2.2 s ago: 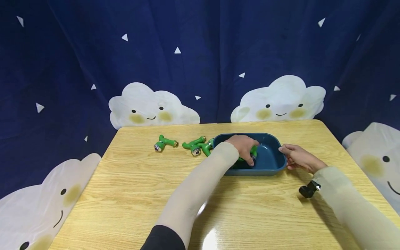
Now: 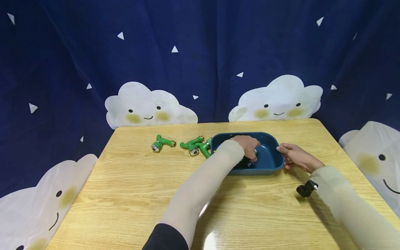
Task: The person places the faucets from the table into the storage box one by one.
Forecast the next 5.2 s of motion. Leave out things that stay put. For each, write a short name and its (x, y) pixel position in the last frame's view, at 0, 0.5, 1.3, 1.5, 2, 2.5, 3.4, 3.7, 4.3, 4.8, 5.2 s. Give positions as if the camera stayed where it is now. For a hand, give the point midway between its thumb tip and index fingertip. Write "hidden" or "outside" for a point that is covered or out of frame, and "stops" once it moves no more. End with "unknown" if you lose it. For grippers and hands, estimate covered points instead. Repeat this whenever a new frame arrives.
left hand: (261, 152) (262, 147) (253, 141) (245, 140) (225, 139) (207, 143) (199, 145) (199, 145) (198, 145) (197, 147) (194, 149)

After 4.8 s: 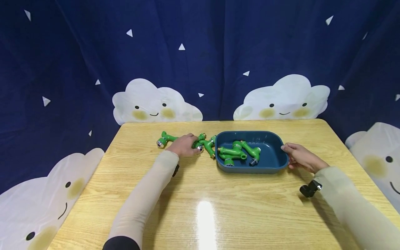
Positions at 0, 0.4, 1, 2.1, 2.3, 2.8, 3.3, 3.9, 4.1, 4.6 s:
green plastic faucet: (198, 141) (195, 141) (194, 147) (194, 150) stops
left hand: (201, 144) (198, 146) (197, 144) (200, 145) (200, 148) (199, 154) stops

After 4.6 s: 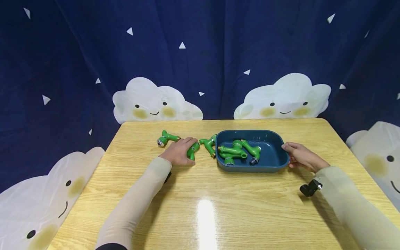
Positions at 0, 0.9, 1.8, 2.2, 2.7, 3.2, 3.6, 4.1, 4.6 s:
green plastic faucet: (193, 150) (191, 149) (195, 143) (202, 140) (208, 139) (213, 138) (219, 139) (228, 140) (236, 140)
left hand: (198, 151) (198, 150) (202, 144) (209, 141) (215, 141) (221, 140) (227, 140) (235, 141) (243, 142)

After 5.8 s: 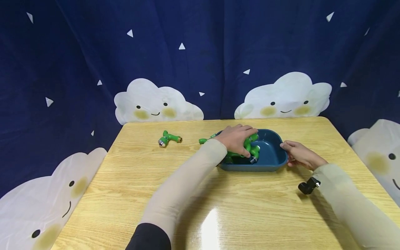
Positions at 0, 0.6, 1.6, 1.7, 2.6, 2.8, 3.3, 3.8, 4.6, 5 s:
green plastic faucet: (249, 142) (257, 142) (265, 143) (265, 143) (268, 147) (268, 147) (268, 151) (268, 153) (270, 154) (265, 155)
left hand: (256, 143) (264, 145) (272, 146) (272, 146) (274, 149) (273, 150) (271, 153) (273, 155) (274, 151) (277, 142)

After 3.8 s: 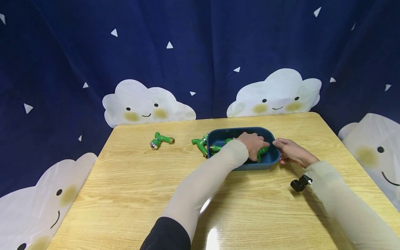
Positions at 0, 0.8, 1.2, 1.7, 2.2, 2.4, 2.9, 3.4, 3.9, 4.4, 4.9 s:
left hand: (265, 153) (267, 149) (269, 140) (265, 135) (243, 130) (236, 129) (217, 128) (205, 133) (207, 142) (210, 145) (212, 145)

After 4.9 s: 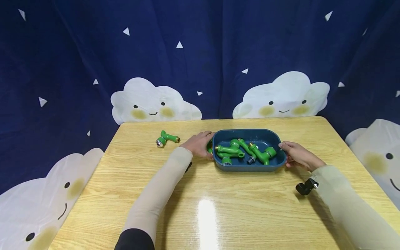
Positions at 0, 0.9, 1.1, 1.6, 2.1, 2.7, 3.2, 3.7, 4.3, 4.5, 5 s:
green plastic faucet: (209, 147) (210, 148) (210, 148) (206, 142) (202, 141) (200, 140) (200, 138) (206, 137) (219, 138) (226, 138) (239, 141)
left hand: (217, 145) (217, 144) (217, 144) (212, 142) (209, 141) (208, 140) (207, 138) (213, 137) (228, 137) (233, 138) (246, 142)

